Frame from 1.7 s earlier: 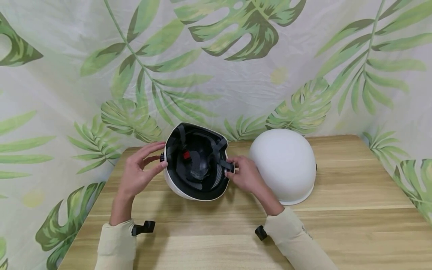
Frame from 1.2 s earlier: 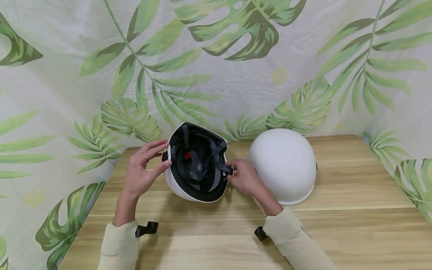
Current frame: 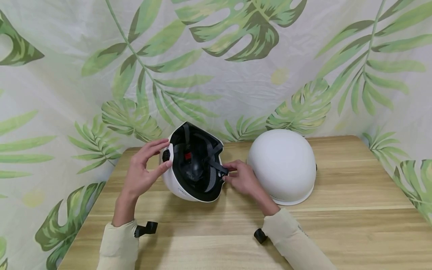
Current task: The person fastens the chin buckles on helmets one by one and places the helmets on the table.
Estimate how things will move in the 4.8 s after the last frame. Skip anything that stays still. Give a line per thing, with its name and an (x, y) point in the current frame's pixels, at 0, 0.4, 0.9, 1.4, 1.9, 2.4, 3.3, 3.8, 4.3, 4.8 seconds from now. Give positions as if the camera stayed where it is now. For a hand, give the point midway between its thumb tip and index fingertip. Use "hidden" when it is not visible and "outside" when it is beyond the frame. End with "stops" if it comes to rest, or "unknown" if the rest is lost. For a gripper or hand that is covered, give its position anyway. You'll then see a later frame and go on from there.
right hand: (216, 172) (215, 176) (214, 176) (213, 175) (193, 154) (177, 147) (179, 145) (190, 142) (194, 142) (200, 142)

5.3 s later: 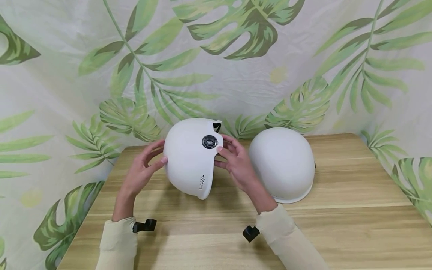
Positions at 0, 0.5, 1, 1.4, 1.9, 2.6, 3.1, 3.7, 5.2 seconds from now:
white helmet with black lining: (192, 157) (197, 157) (202, 158) (204, 158) (197, 161) (199, 162) (205, 164) (201, 167) (199, 168)
left hand: (159, 150) (163, 151) (168, 151) (172, 151) (166, 152) (171, 154) (178, 156) (176, 160) (169, 156)
right hand: (210, 142) (217, 143) (224, 146) (226, 148) (218, 154) (216, 157) stops

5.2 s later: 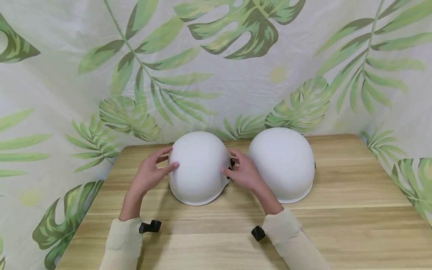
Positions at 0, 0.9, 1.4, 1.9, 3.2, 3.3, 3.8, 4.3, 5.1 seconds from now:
left hand: (169, 156) (195, 145) (220, 143) (236, 143) (247, 153) (247, 154) (247, 155) (248, 155) (250, 152)
right hand: (217, 158) (238, 151) (266, 147) (289, 143) (295, 150) stops

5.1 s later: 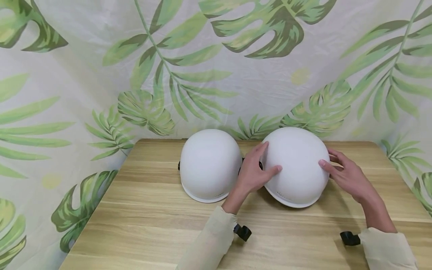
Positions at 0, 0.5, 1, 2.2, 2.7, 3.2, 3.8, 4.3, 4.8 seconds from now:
white helmet with black lining: (296, 167) (297, 166) (295, 166) (294, 162) (295, 162) (293, 160) stops
left hand: (265, 153) (265, 153) (265, 152) (263, 147) (263, 146) (258, 142) (255, 137) (257, 137) (259, 137)

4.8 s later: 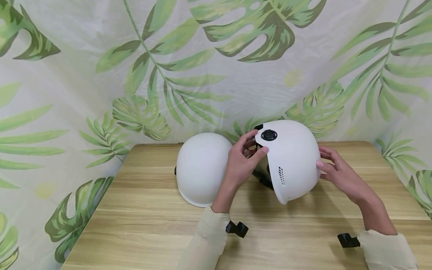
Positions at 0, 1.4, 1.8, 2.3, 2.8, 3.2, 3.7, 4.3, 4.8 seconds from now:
white helmet with black lining: (288, 160) (292, 159) (292, 159) (291, 160) (294, 159) (304, 164) (312, 164) (310, 162) (306, 165)
left hand: (254, 139) (265, 138) (269, 138) (270, 139) (280, 143) (278, 145) (263, 148) (262, 156) (260, 152)
right hand: (307, 155) (310, 155) (309, 156) (308, 154) (312, 155) (320, 149) (332, 144) (335, 146) (331, 154)

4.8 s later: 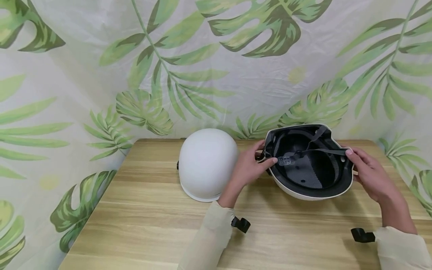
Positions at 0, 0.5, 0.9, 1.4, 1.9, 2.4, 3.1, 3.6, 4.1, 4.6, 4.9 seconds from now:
white helmet with black lining: (308, 162) (306, 163) (303, 164) (302, 164) (300, 164) stops
left hand: (263, 149) (261, 151) (255, 149) (245, 152) (251, 150) (253, 153) (251, 152) (247, 148) (245, 142) (240, 140) (236, 135)

